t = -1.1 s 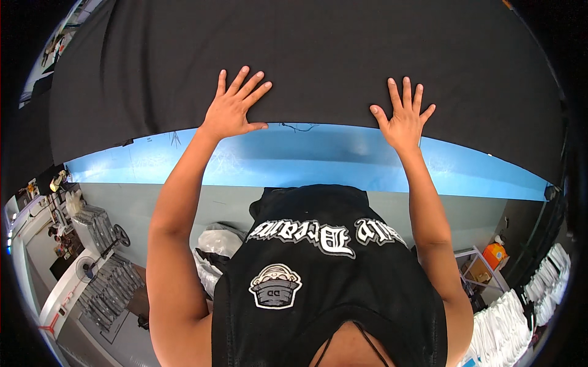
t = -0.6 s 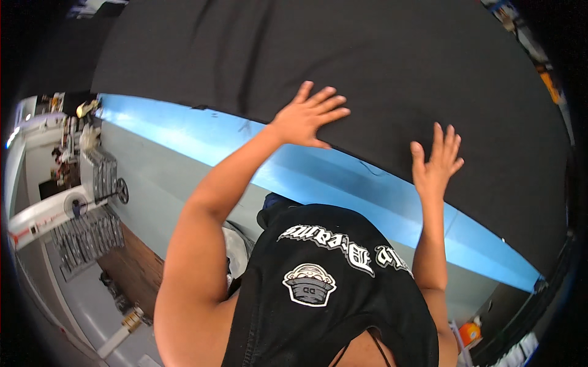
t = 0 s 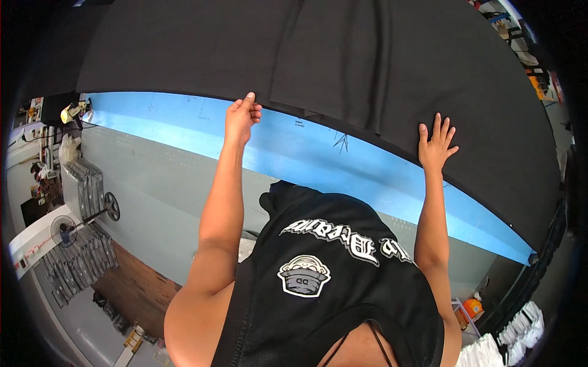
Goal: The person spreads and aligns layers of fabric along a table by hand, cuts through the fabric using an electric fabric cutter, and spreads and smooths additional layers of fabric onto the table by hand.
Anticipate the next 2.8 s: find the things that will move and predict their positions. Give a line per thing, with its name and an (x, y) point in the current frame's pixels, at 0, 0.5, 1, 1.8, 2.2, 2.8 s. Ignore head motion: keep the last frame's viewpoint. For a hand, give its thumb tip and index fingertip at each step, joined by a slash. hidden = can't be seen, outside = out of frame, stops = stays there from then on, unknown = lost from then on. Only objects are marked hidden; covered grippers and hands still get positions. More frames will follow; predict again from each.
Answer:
large black fabric sheet: (349, 60) (338, 69) (327, 73) (321, 77) (324, 79) (353, 80)
left hand: (253, 92)/(255, 102) (120, 90)/(127, 79) (220, 73)/(226, 85) (219, 84)/(211, 108) (220, 85)/(213, 107) (227, 57)/(219, 55)

